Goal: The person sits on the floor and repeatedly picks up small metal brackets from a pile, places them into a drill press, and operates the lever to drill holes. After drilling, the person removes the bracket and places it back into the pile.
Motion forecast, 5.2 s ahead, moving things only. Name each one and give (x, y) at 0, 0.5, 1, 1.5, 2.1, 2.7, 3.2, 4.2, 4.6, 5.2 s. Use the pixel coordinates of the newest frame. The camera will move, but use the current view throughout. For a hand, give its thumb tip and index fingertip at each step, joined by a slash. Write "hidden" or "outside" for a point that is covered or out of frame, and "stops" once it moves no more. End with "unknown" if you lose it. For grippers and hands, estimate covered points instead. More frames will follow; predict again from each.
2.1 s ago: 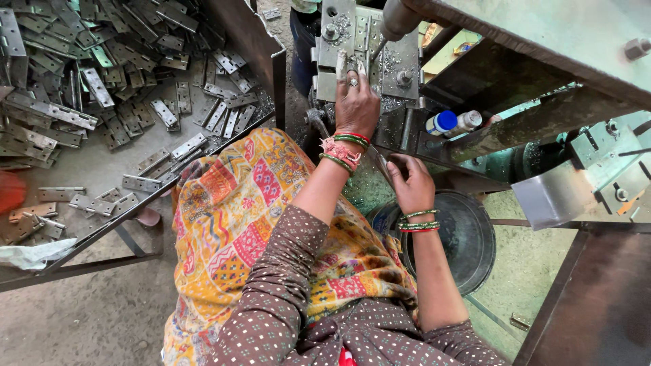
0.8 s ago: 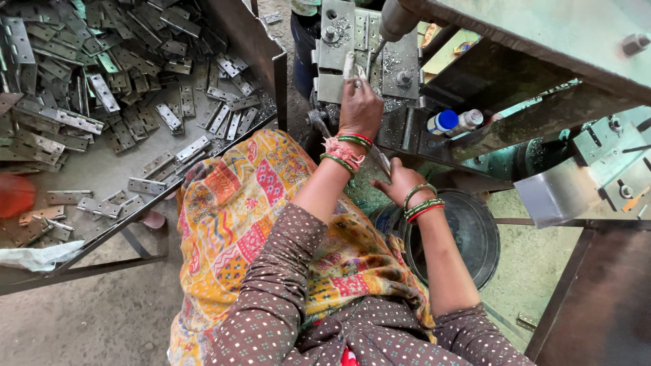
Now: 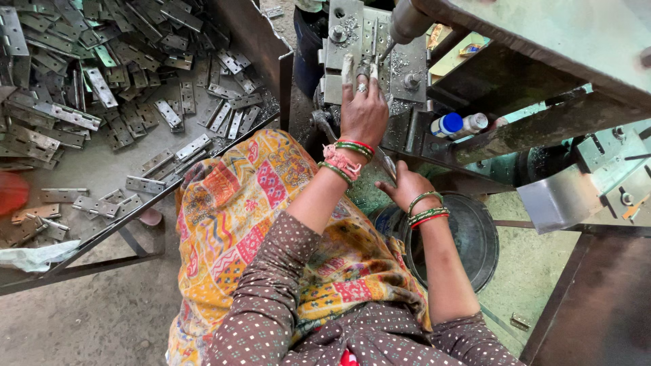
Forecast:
steel hinge bracket: (375, 35) (375, 35) (375, 35) (375, 35) (375, 35) (378, 20) (378, 13) hidden hidden hidden
steel hinge bracket: (372, 70) (371, 64) (371, 73) (372, 66) (374, 63) (374, 56) (374, 48) (380, 45) (381, 95) (377, 77)
left hand: (377, 100)/(370, 86) (376, 95)/(368, 96) (383, 105)/(374, 98) (377, 95)/(369, 85) (376, 94)/(370, 91) (375, 81)/(370, 80) (374, 80)/(370, 80) (374, 75)/(371, 77) (376, 121)/(373, 106) (381, 87)/(376, 76)
right hand: (375, 184)/(401, 172) (374, 183)/(399, 171) (375, 183)/(398, 170) (374, 181)/(398, 170) (371, 192)/(384, 188) (374, 186)/(390, 181) (376, 185)/(393, 176) (374, 192)/(388, 185) (395, 165)/(409, 150) (393, 169)/(406, 155)

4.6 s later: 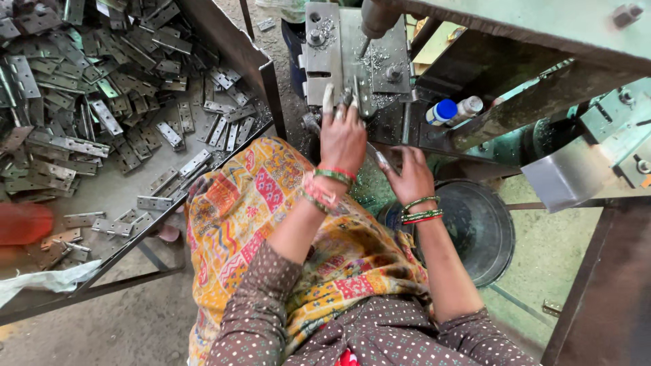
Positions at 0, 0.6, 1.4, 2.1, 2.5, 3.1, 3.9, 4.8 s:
metal drill press lever: (371, 150) (367, 146) (364, 149) (362, 164) (367, 153) (362, 155) (369, 155) (358, 134)
steel hinge bracket: (357, 96) (349, 79) (351, 80) (351, 75) (349, 62) (348, 53) (346, 38) (346, 38)
left hand: (356, 122)/(352, 107) (355, 88)/(348, 78) (359, 103)/(351, 101) (350, 98)/(348, 96) (351, 86)/(348, 87) (349, 91)/(346, 94) (321, 114)/(313, 107) (178, 137)/(158, 131)
right hand: (382, 163)/(395, 147) (381, 167)/(393, 152) (377, 170)/(388, 156) (364, 193)/(378, 183) (371, 181)/(391, 168) (367, 189)/(387, 173) (378, 182)/(396, 175) (387, 147)/(394, 137)

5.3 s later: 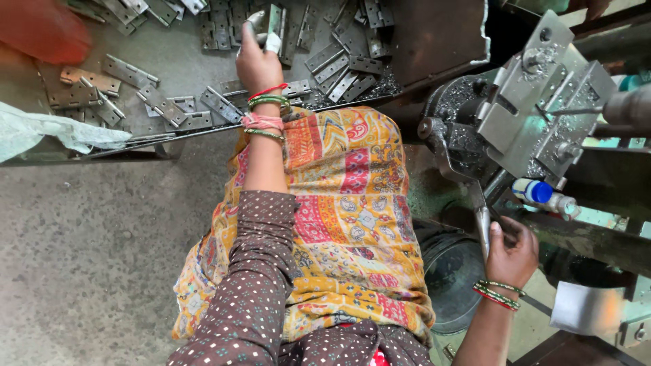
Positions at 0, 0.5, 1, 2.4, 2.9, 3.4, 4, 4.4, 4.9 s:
metal drill press lever: (474, 189) (475, 193) (480, 206) (442, 189) (443, 189) (452, 188) (448, 192) (475, 201) (468, 194)
steel hinge bracket: (554, 94) (554, 94) (554, 94) (561, 74) (562, 65) (567, 67) hidden hidden hidden
steel hinge bracket: (273, 26) (492, 118) (515, 158) (531, 111) (531, 101) (540, 99) (540, 100) (527, 174) (526, 117)
left hand: (270, 39)/(255, 18) (481, 117)/(502, 97) (501, 186)/(496, 165) (508, 140)/(498, 139) (513, 126)/(508, 118) (509, 133)/(505, 129) (515, 127)/(506, 125) (503, 192)/(512, 180) (515, 160)/(524, 149)
right hand: (496, 222)/(507, 219) (480, 223)/(495, 216) (480, 227)/(495, 218) (423, 218)/(435, 220) (430, 221)/(444, 220) (432, 226)/(458, 220) (432, 229)/(453, 223) (459, 230)/(475, 226) (454, 229)/(472, 226)

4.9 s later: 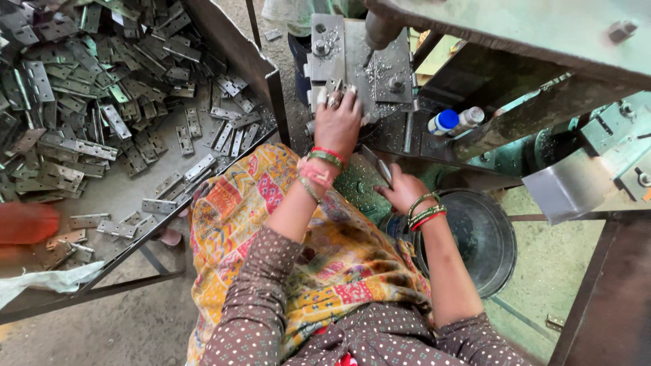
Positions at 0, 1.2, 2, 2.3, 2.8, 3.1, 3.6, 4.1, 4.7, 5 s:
metal drill press lever: (368, 154) (366, 170) (370, 165) (372, 158) (370, 169) (366, 146) stops
steel hinge bracket: (340, 77) (357, 83) (357, 63) (359, 60) (351, 52) stops
left hand: (356, 108)/(356, 97) (353, 99)/(351, 91) (357, 95)/(355, 98) (357, 99)/(356, 100) (352, 97)/(352, 97) (280, 148)/(274, 136) (224, 149)/(214, 136) (234, 144)/(221, 137) (242, 148)/(221, 135) (240, 146)/(220, 134)
right hand: (376, 187)/(393, 176) (370, 200)/(382, 196) (372, 196)/(385, 193) (377, 194)/(396, 184) (374, 193)/(388, 187) (384, 176)/(402, 166) (378, 174)/(397, 165) stops

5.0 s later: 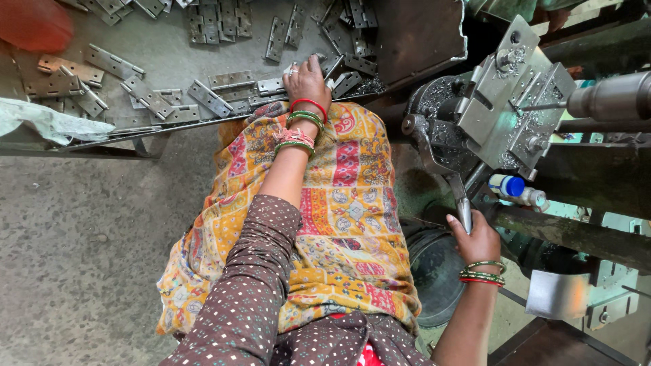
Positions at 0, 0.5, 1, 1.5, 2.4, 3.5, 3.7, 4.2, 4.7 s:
metal drill press lever: (453, 180) (450, 180) (451, 189) (451, 193) (422, 188) (422, 188) (426, 186) (449, 197) (448, 193)
steel hinge bracket: (330, 69) (359, 68) (499, 135) (499, 134) (497, 116) (518, 87) (513, 90) (498, 161) (489, 128)
left hand: (324, 87)/(315, 62) (351, 76)/(326, 53) (481, 147)/(504, 120) (478, 163)/(477, 149) (481, 143)/(474, 139) (494, 115)/(488, 113) (492, 117)/(484, 115) (485, 176)/(494, 168) (493, 153)/(502, 132)
right hand: (449, 217)/(465, 216) (444, 214)/(462, 212) (439, 216)/(457, 213) (437, 218)/(456, 215) (407, 219)/(425, 217) (407, 216)/(416, 217) (412, 216)/(429, 214) (450, 219)/(466, 213) (449, 217)/(462, 211)

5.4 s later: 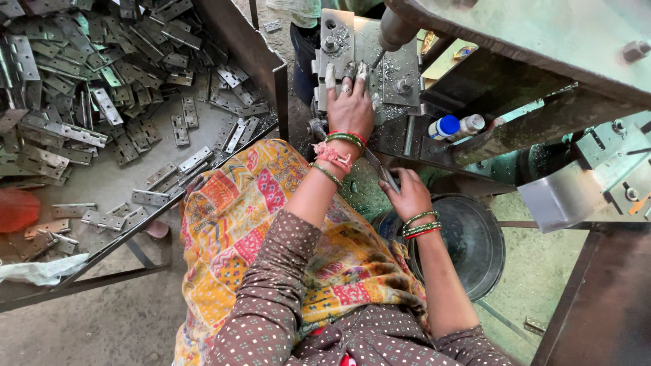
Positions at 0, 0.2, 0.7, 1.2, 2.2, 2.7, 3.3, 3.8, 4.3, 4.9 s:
metal drill press lever: (371, 159) (368, 164) (374, 157) (369, 163) (377, 163) (372, 147) (370, 142) stops
steel hinge bracket: (364, 79) (367, 71) (360, 67) (364, 58) (364, 46) (384, 33) stops
shiny steel hinge bracket: (194, 160) (194, 160) (194, 160) (194, 160) (194, 160) (194, 160) (205, 162) (206, 153) (208, 151) (211, 147)
left hand: (363, 99)/(361, 88) (365, 93)/(363, 87) (365, 95)/(363, 93) (365, 96)/(360, 92) (365, 82)/(365, 76) (198, 145)/(194, 127) (185, 169)/(194, 167) (198, 162)/(178, 151) (209, 155)/(193, 152) (190, 142)/(174, 131)
right hand: (382, 182)/(393, 171) (375, 190)/(390, 184) (376, 191)/(396, 177) (372, 193)/(387, 188) (376, 194)/(391, 190) (388, 185)/(403, 181) (389, 175)/(404, 173) (385, 174)/(400, 172) stops

